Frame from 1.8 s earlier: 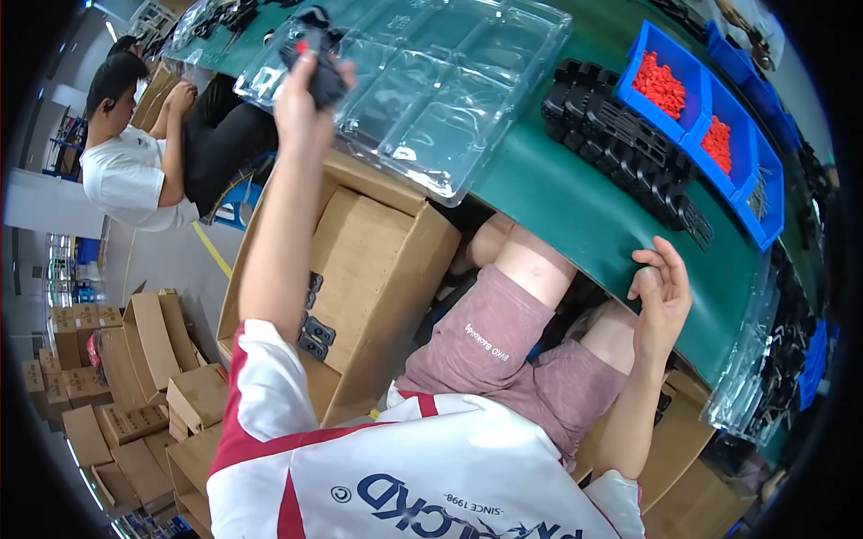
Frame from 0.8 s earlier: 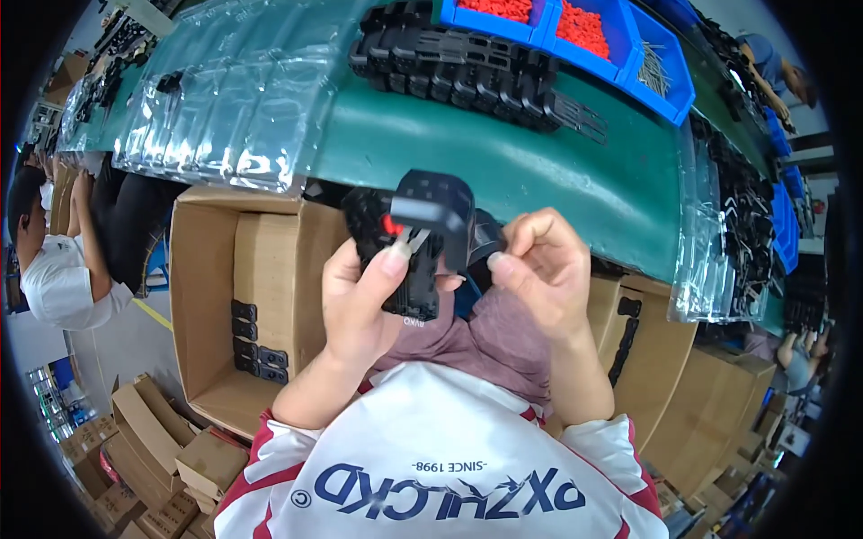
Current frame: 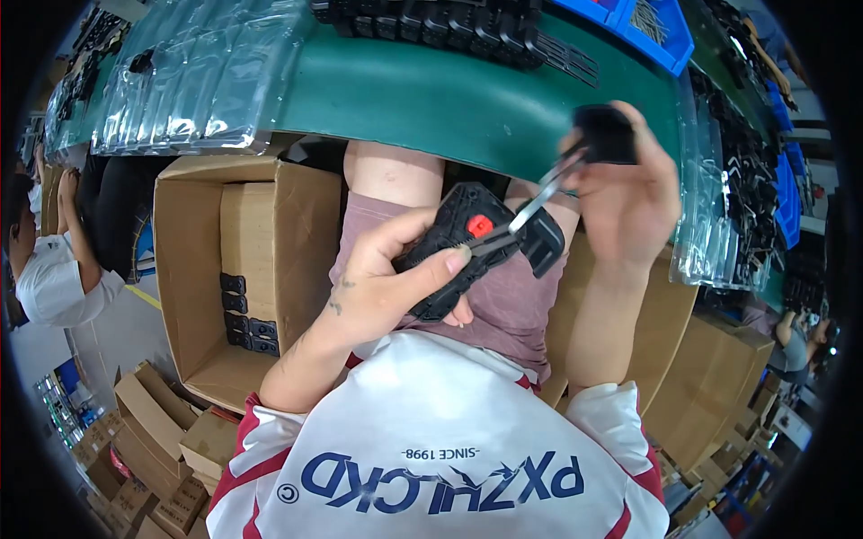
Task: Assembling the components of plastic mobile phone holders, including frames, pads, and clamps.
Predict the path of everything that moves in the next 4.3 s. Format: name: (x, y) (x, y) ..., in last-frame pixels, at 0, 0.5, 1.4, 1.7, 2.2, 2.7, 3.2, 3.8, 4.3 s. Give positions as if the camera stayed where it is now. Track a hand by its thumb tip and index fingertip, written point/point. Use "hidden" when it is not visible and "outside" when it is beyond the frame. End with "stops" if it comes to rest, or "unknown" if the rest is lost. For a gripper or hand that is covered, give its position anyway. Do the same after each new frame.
black holder base with red button: (456, 249) (468, 273) (451, 258) (458, 242) (457, 198) (463, 179) (471, 176) (494, 225) (396, 205)
black corner clamp with slotted metal arm: (535, 239) (546, 258) (518, 217) (515, 183) (503, 119) (495, 77) (529, 87) (563, 150) (438, 106)
black corner clamp with slotted metal arm: (597, 140) (494, 198) (450, 185) (438, 166) (420, 121) (410, 81) (415, 90) (444, 129) (322, 118)
black bottom clamp with toothed metal plate: hidden hidden hidden (533, 42) (572, 219) (468, 237) (473, 236) (489, 291) (406, 281)
left hand: (454, 259)/(463, 231) (463, 278)/(473, 246) (455, 234)/(453, 251) (454, 213)/(451, 237) (448, 172)/(453, 189) (435, 144)/(454, 146) (451, 227)/(462, 154) (459, 280)/(458, 155) (382, 256)/(294, 123)
right hand: (642, 141)/(617, 105) (521, 194)/(515, 176) (486, 151)/(478, 117) (547, 68)/(553, 50) (558, 260)/(603, 239) (486, 277)/(496, 269) (486, 281)/(497, 271) (500, 249)/(525, 140) outside

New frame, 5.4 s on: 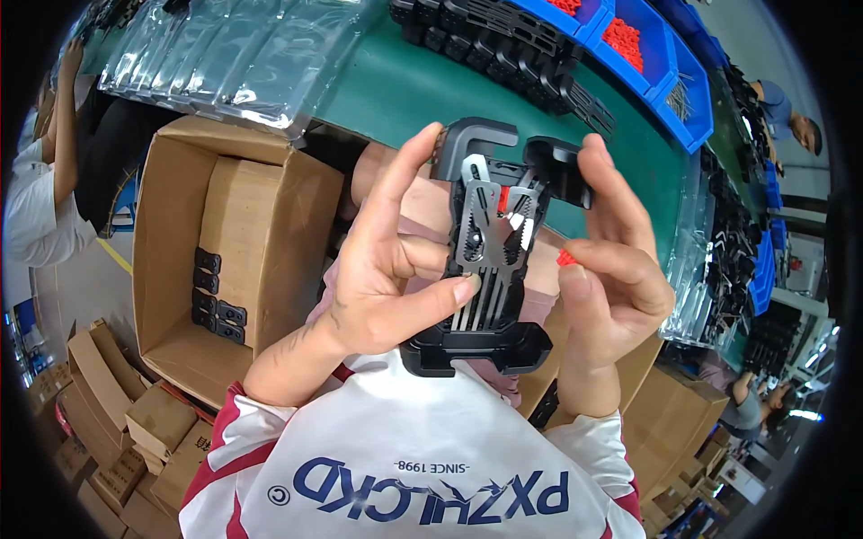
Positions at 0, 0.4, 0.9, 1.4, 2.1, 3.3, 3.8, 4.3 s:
black holder base with red button: (494, 243) (513, 270) (529, 284) (516, 290) (510, 264) (481, 248) (484, 271) (481, 273)
black corner clamp with slotted metal arm: (558, 164) (577, 190) (589, 197) (600, 204) (593, 181) (551, 165) (562, 191) (558, 191)
black corner clamp with slotted metal arm: (469, 140) (497, 169) (517, 186) (537, 208) (483, 152) (449, 143) (454, 164) (447, 165)
black bottom clamp with toothed metal plate: (481, 314) (494, 348) (507, 360) (513, 348) (494, 342) (470, 321) (473, 341) (472, 345)
small red gear: (566, 259) (497, 278) (509, 295) (516, 287) (489, 273) (460, 254) (465, 275) (461, 277)
small red gear: hidden hidden hidden hidden hidden (546, 266) (510, 282) (507, 283)
left hand: (459, 284)/(415, 140) (478, 311)/(445, 156) (477, 324)/(465, 175) (482, 325)/(471, 190) (464, 310)/(419, 151) (448, 290)/(400, 144) (455, 306)/(405, 160) (444, 310)/(400, 168)
right hand: (561, 265)/(569, 250) (503, 286)/(508, 277) (515, 298)/(521, 286) (512, 286)/(542, 276) (671, 68)/(673, 55) (528, 272)/(549, 247) (502, 299)/(515, 263) (503, 296)/(515, 276)

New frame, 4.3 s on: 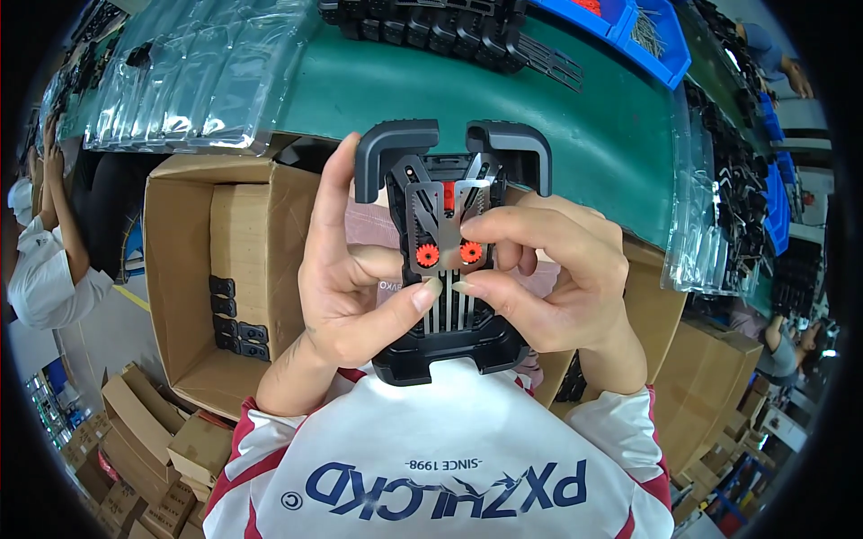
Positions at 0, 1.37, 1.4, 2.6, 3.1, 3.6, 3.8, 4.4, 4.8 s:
black holder base with red button: (448, 247) (398, 247) (396, 245) (460, 199) (464, 215) stops
black corner clamp with slotted metal arm: (514, 147) (435, 145) (434, 144) (500, 111) (510, 124) (502, 115) (500, 112) (501, 121) (502, 122)
black corner clamp with slotted metal arm: (391, 146) (320, 174) (319, 173) (418, 113) (426, 129) (412, 117) (405, 113) (410, 118) (411, 121)
black bottom clamp with toothed metal plate: (450, 323) (419, 312) (418, 311) (462, 265) (463, 290) (467, 277) (466, 281) (462, 290) (463, 290)
small red gear: (427, 255) (377, 256) (376, 254) (445, 200) (450, 218) (444, 212) (441, 211) (440, 219) (443, 218)
small red gear: (471, 252) (419, 246) (418, 245) (477, 196) (481, 210) (479, 206) (477, 207) (476, 213) (477, 214)
thin metal spring: hidden hidden hidden (481, 246) (469, 256) (465, 261) stops
thin metal spring: hidden hidden hidden hidden hidden (560, 263) (569, 262) (489, 261) (484, 254)
left hand: (416, 290)/(349, 159) (383, 287)/(286, 168) (382, 285)/(285, 168) (440, 236)/(378, 122) (444, 248)/(383, 134) (439, 245)/(371, 129) (435, 248)/(365, 127) (438, 254)/(363, 132) (433, 254)/(364, 137)
right hand: (472, 267)/(473, 243) (637, 20)/(633, 22) (639, 18)/(634, 21) (486, 240)/(492, 209) (476, 277)/(473, 248) (518, 267)/(529, 231) (534, 269)/(548, 227) (489, 268)/(502, 238) (483, 272)/(492, 250)

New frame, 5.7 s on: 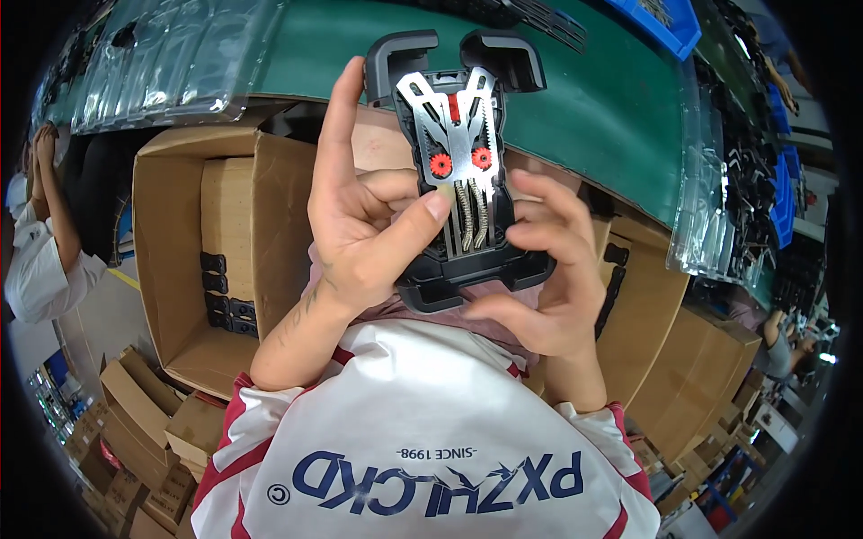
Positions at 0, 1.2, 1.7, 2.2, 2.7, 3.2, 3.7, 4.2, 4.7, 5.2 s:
black holder base with red button: (460, 164) (522, 186) (527, 195) (529, 194) (455, 178) (425, 155) (420, 195) (455, 234) (454, 207) (452, 238)
black corner clamp with slotted metal arm: (506, 55) (568, 106) (557, 113) (551, 111) (458, 90) (408, 70) hidden hidden hidden hidden
black corner clamp with slotted metal arm: (396, 57) (523, 97) (510, 120) (470, 127) (373, 132) (331, 150) hidden hidden hidden hidden
black bottom clamp with toothed metal plate: (472, 245) (515, 247) (532, 249) (546, 244) (486, 225) (469, 191) (448, 144) hidden hidden hidden
small red gear: (441, 164) (514, 179) (519, 193) (516, 198) (441, 185) (414, 170) hidden hidden hidden hidden
small red gear: (481, 158) (533, 182) (537, 189) (544, 188) (470, 168) (438, 141) hidden hidden hidden hidden
thin metal spring: (465, 218) (513, 231) (531, 233) (539, 230) (474, 213) (452, 181) hidden hidden hidden hidden
thin metal spring: (481, 216) (520, 230) (537, 231) (549, 227) (484, 206) (461, 172) hidden hidden hidden hidden
black holder cover pad: hidden hidden hidden (595, 312) (644, 216) (647, 161) (539, 230) (523, 252) (494, 217) (459, 221)
left hand: (435, 211)/(353, 82) (515, 212)/(499, 132) (520, 218)/(512, 163) (519, 226)/(512, 167) (448, 216)/(442, 166) (424, 202)/(412, 168) (424, 225)/(428, 199) (450, 263)/(455, 204) (459, 248)/(445, 185) (437, 247)/(446, 183)
right hand: (481, 281)/(513, 232) (600, 305)/(598, 304) (561, 309)/(565, 313) (607, 309)/(604, 295) (638, 237)/(649, 180) (597, 187)/(661, 136) (466, 242)/(549, 162) (480, 238)/(522, 170) (492, 232)/(509, 189) (465, 244)/(498, 263)

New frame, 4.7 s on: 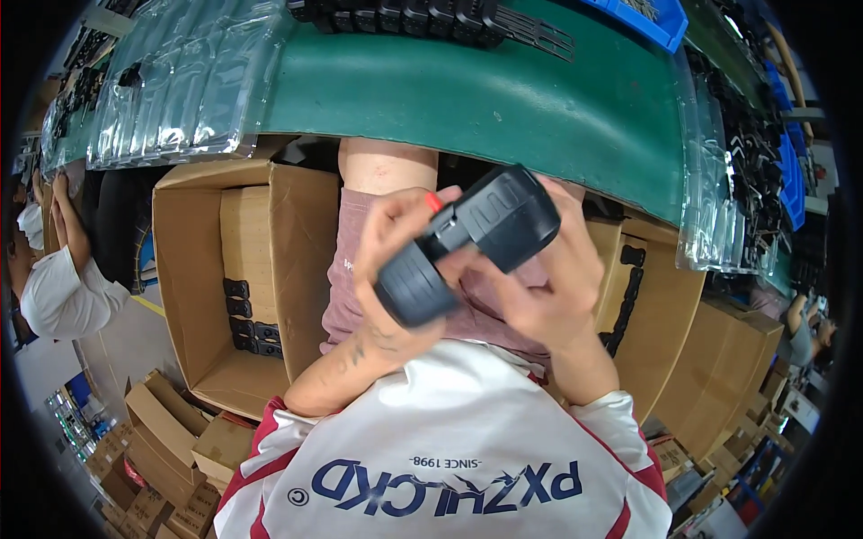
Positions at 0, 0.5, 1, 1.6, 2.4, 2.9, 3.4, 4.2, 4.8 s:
black holder base with red button: (454, 229) (454, 259) (451, 237) (534, 249) (459, 249) (380, 196) (370, 201) (453, 158) outside
black holder cover pad: (492, 236) (460, 241) (461, 228) hidden hidden hidden hidden hidden hidden
left hand: (463, 266)/(445, 208) (442, 267)/(445, 207) (445, 247)/(445, 190) (518, 265)/(511, 219) (490, 282)/(468, 142) (438, 222)/(362, 106) (401, 202)/(306, 70) (419, 175)/(448, 111) (420, 256)/(453, 195)
right hand: (492, 250)/(502, 208) (466, 264)/(500, 279) (474, 281)/(502, 285) (505, 287)/(540, 229) (487, 247)/(525, 123) (394, 324)/(457, 181) (400, 352)/(493, 178) (501, 242)/(511, 193) (765, 57)/(746, 45)

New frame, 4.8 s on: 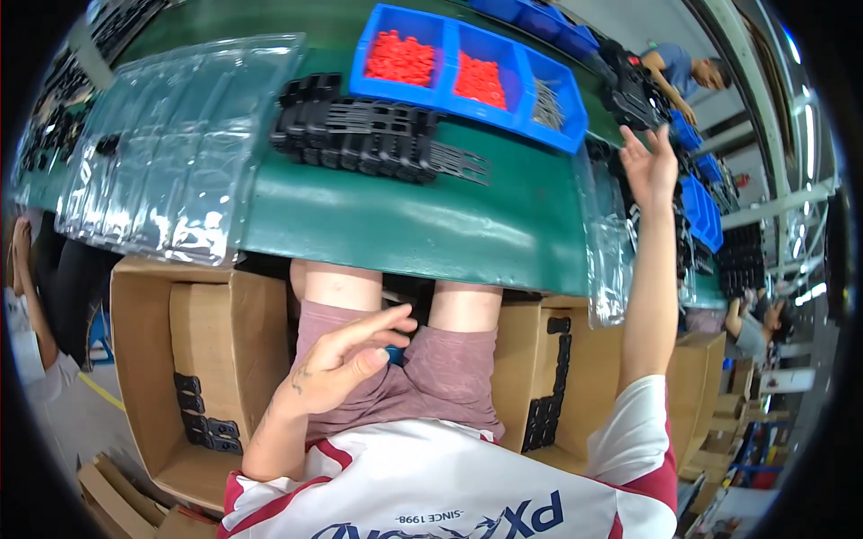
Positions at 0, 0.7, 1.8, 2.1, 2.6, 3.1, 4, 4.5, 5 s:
black plastic base plate: (222, 429) (222, 429) (225, 425) (245, 344) (248, 302) (248, 302) (248, 302) (248, 302) hidden
black plastic base plate: (225, 445) (225, 445) (216, 441) (219, 397) (211, 387) (211, 387) (211, 387) (211, 387) hidden
black plastic base plate: hidden (189, 439) (189, 439) (189, 439) (201, 437) (260, 422) (260, 422) (260, 422) hidden
black plastic base plate: hidden (189, 423) (189, 423) (189, 423) (207, 421) (257, 400) (257, 400) (257, 400) hidden
black plastic base plate: hidden (188, 386) (188, 386) (188, 386) (188, 386) (190, 386) (257, 371) (224, 356) (356, 337)
red plastic button: hidden hidden hidden hidden hidden hidden (552, 185) (533, 262) (377, 335)
left hand: (385, 357)/(403, 310) (229, 375)/(227, 366) (252, 418)/(236, 429) (255, 408)/(237, 402) (233, 423)/(216, 426) (199, 389)/(183, 392) (249, 369)/(243, 366) (224, 366)/(218, 351) (344, 356)/(352, 317)
right hand: (657, 132)/(639, 126) (453, 52)/(449, 38) (478, 30)/(484, 24) (477, 28)/(484, 22) (485, 29)/(491, 22) unknown

